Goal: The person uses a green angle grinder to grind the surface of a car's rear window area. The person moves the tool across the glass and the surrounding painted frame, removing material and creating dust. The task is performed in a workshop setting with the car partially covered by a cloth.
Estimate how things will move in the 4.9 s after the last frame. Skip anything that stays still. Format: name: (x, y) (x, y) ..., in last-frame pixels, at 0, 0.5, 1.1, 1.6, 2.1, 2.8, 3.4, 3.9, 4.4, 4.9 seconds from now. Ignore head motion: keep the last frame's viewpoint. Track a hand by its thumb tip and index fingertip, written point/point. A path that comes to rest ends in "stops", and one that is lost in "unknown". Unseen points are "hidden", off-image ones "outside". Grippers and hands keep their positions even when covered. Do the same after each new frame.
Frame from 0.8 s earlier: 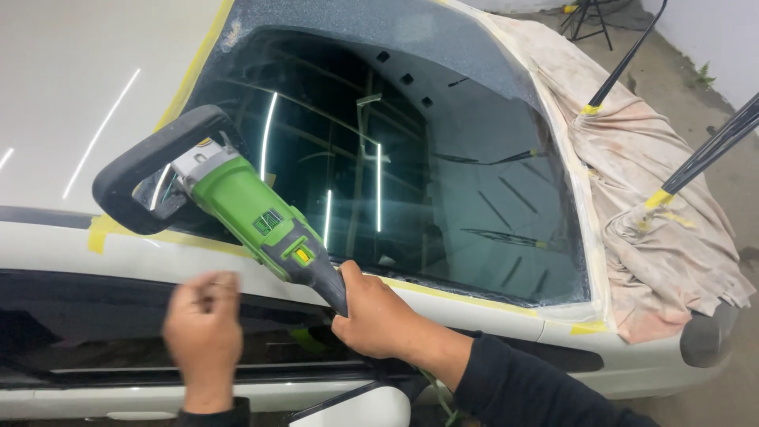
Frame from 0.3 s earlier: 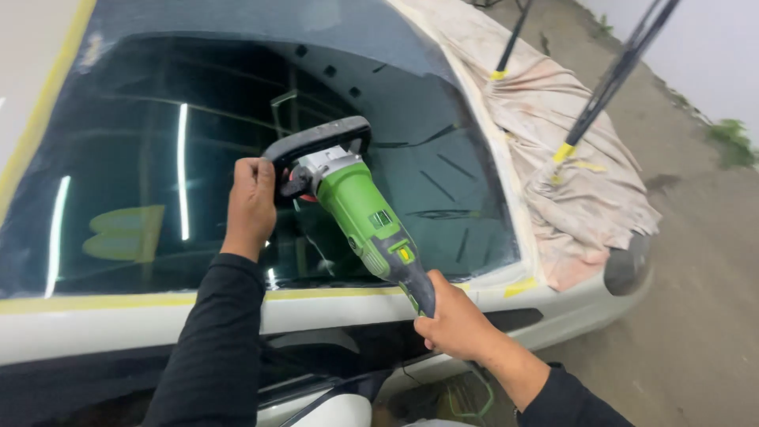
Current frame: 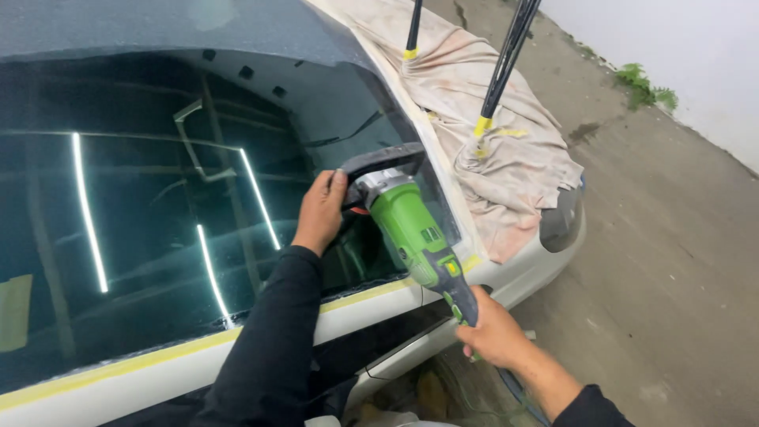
green angle grinder: (406, 218) (455, 253) (239, 265) outside (211, 302) (475, 262) (432, 287) (289, 305) (22, 367) (275, 320)
left hand: (341, 178)/(345, 182) (403, 216)/(402, 220) (88, 287)/(133, 274) outside (15, 376)/(74, 330) (432, 222)/(425, 229) (367, 280)/(361, 272) (141, 377)/(177, 342) outside (109, 406)/(154, 365)
right hand: (462, 332)/(455, 303) (516, 369)/(508, 342) (372, 356)/(363, 328) outside/(188, 394) (361, 390)/(343, 363) (528, 371)/(523, 343) (511, 395)/(506, 368) (419, 381)/(410, 359) (253, 417)/(242, 389) (411, 397)/(400, 373)

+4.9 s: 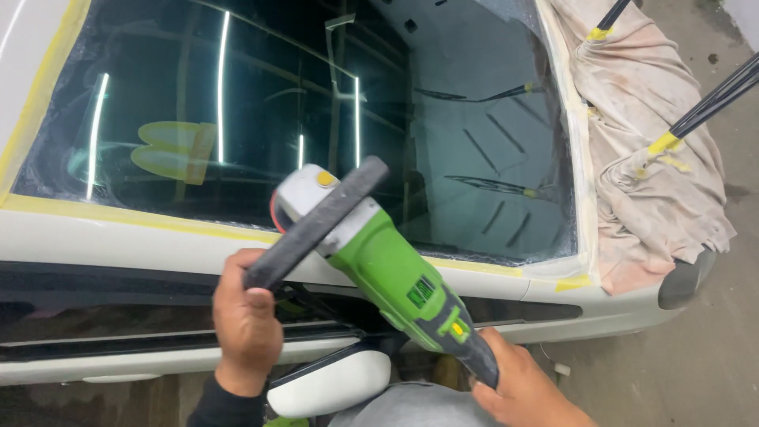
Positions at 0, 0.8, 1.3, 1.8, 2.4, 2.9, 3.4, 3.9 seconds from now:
green angle grinder: (384, 263) (511, 288) (428, 263) (248, 214) (262, 204) (502, 268) (499, 251) (322, 199)
left hand: (252, 293)/(277, 265) (457, 270)/(448, 249) (328, 273)/(331, 252) (39, 266)/(107, 224) (66, 233)/(120, 197) (450, 235)/(444, 228) (446, 218)/(440, 214) (160, 195)/(200, 184)
right hand: (480, 384)/(475, 356) (558, 414)/(565, 372) (510, 382)/(503, 349) (393, 336)/(381, 300) (399, 334)/(387, 300) (548, 399)/(552, 358) (543, 386)/(541, 353) (423, 330)/(417, 298)

